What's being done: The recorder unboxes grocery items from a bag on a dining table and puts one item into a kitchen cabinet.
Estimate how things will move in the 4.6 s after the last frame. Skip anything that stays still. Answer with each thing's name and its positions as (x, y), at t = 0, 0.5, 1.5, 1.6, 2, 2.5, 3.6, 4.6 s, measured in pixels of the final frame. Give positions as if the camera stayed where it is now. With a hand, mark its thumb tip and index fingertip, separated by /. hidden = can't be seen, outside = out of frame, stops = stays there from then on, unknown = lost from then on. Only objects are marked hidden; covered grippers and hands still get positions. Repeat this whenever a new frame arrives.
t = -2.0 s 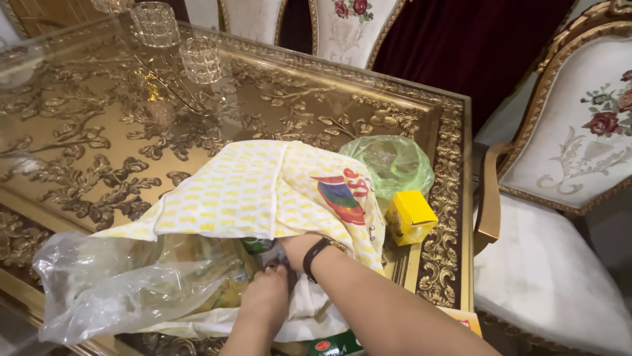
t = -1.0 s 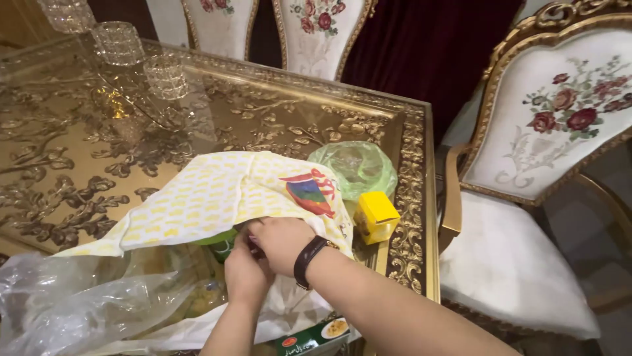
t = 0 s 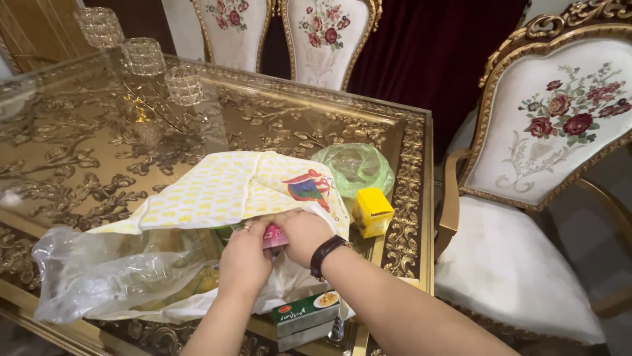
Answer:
pink custard box: (274, 238) (274, 233) (346, 259) (361, 263) (400, 305) (390, 337) (377, 335) (383, 352)
left hand: (265, 247)/(268, 223) (264, 250)/(269, 217) (352, 319)/(359, 251) (363, 318)/(375, 260) outside/(417, 309) outside/(402, 332) outside/(387, 321) (316, 304)/(305, 263)
right hand: (289, 241)/(270, 221) (291, 241)/(282, 229) (378, 310)/(372, 279) (397, 317)/(390, 287) outside/(425, 329) outside outside/(403, 342) (326, 307)/(318, 271)

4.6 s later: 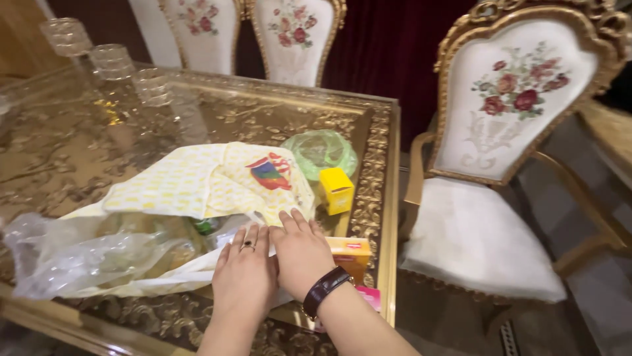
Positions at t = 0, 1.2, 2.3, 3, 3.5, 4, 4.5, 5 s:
small white box: hidden (226, 228) (230, 226) (190, 195) stops
white and yellow cloth shopping bag: (205, 192) (205, 192) (205, 192) (208, 170) (206, 162) (197, 151) (195, 148) (180, 148)
green and maroon spice box: hidden hidden hidden (244, 173) (230, 156) (238, 149) (224, 153) (225, 165)
left hand: (273, 258)/(263, 225) (234, 256)/(244, 253) (239, 257)/(237, 235) (227, 199)/(222, 173) (213, 178)/(218, 153) (212, 151)/(220, 132) (207, 144)/(216, 118) (188, 153)/(203, 124)
right hand: (281, 259)/(274, 230) (265, 224)/(258, 203) (276, 241)/(272, 239) (287, 202)/(290, 189) (265, 205)/(275, 169) (275, 199)/(288, 172) (280, 194)/(274, 173) (275, 203)/(275, 202)

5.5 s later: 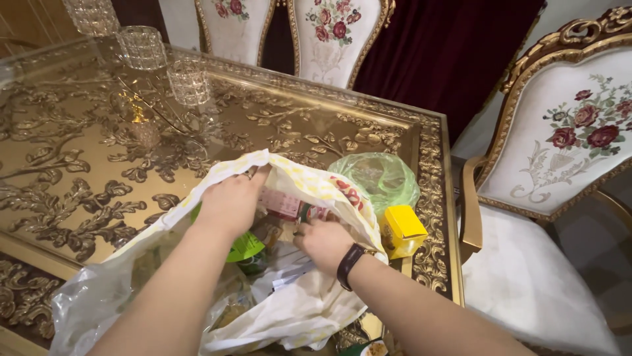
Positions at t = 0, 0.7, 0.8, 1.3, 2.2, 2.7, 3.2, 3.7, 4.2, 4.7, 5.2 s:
small white box: (286, 280) (286, 280) (297, 302) (304, 308) (305, 304) (311, 288) (317, 282) (323, 281) (350, 279) (448, 328) outside
white and yellow cloth shopping bag: (262, 203) (259, 201) (256, 214) stops
green and maroon spice box: (314, 215) (319, 242) (319, 242) (319, 242) (324, 250) hidden hidden hidden hidden hidden hidden
left hand: (244, 198)/(266, 162) (274, 237)/(278, 221) (281, 248)/(286, 240) (291, 300)/(290, 290) (290, 299)/(296, 297) (288, 289)/(291, 283) (298, 269)/(292, 251) (306, 271)/(308, 232) (316, 275)/(315, 244) (357, 287)/(362, 251) (470, 310)/(482, 279)
right hand: (313, 249)/(305, 244) (328, 290)/(297, 282) (329, 292)/(297, 293) (329, 308)/(333, 302) (318, 246)/(313, 222) (313, 240)/(307, 216) (305, 238)/(303, 217) (321, 255)/(313, 237) (343, 273)/(329, 237) (400, 288)/(384, 255) (529, 324)/(511, 284)

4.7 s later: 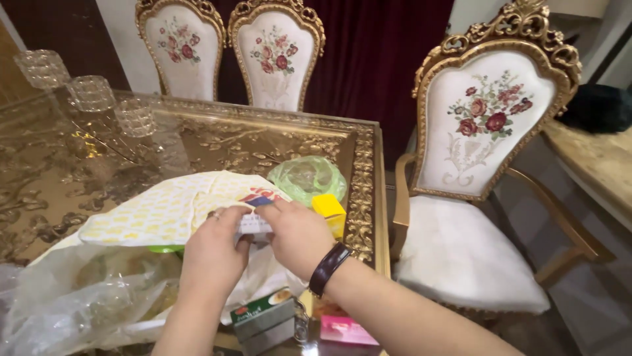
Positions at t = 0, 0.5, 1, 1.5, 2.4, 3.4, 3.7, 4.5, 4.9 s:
pink custard box: (348, 333) (348, 333) (348, 333) (348, 333) (348, 333) (369, 334) (375, 334) outside outside
small white box: (254, 224) (328, 225) (345, 250) (342, 257) (339, 258) (347, 258) stops
left hand: (245, 240)/(246, 212) (316, 238)/(318, 213) (326, 259)/(332, 230) (330, 284)/(324, 234) (329, 294)/(336, 259) (327, 335)/(331, 303) (326, 347)/(335, 311) outside/(340, 319) outside
right hand: (275, 234)/(260, 212) (350, 237)/(333, 212) (366, 258)/(351, 237) (360, 267)/(349, 244) (348, 272)/(345, 246) (349, 350)/(345, 301) outside/(349, 313) outside/(356, 331) outside

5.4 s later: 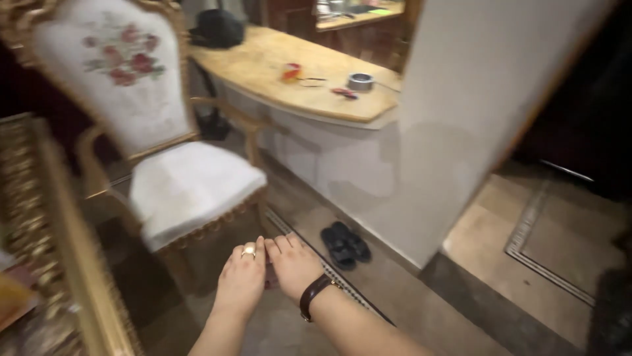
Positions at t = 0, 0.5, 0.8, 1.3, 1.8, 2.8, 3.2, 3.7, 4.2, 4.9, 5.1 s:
pink custard box: (269, 277) (386, 239) (452, 223) hidden hidden hidden hidden hidden hidden hidden hidden
left hand: (258, 269)/(259, 238) (374, 235)/(383, 215) (443, 219)/(453, 205) (549, 223)/(560, 214) (597, 216)/(611, 203) (630, 168)/outside outside outside outside outside outside
right hand: (273, 265)/(270, 244) (397, 241)/(397, 221) (462, 228)/(467, 206) (557, 231)/(586, 204) (599, 224)/(631, 200) (629, 172)/outside outside outside outside outside outside

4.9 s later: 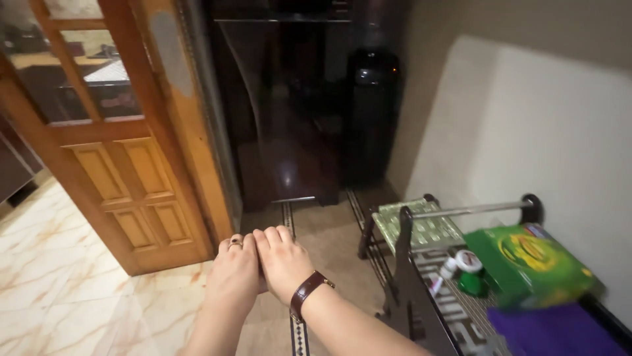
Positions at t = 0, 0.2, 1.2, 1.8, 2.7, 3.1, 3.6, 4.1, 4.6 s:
left hand: (263, 274)/(252, 238) (252, 257)/(240, 222) (148, 218)/(128, 207) (80, 212)/(54, 199) outside outside outside outside outside
right hand: (263, 260)/(258, 231) (254, 242)/(248, 217) (138, 206)/(130, 196) (70, 199)/(56, 189) outside outside outside outside outside

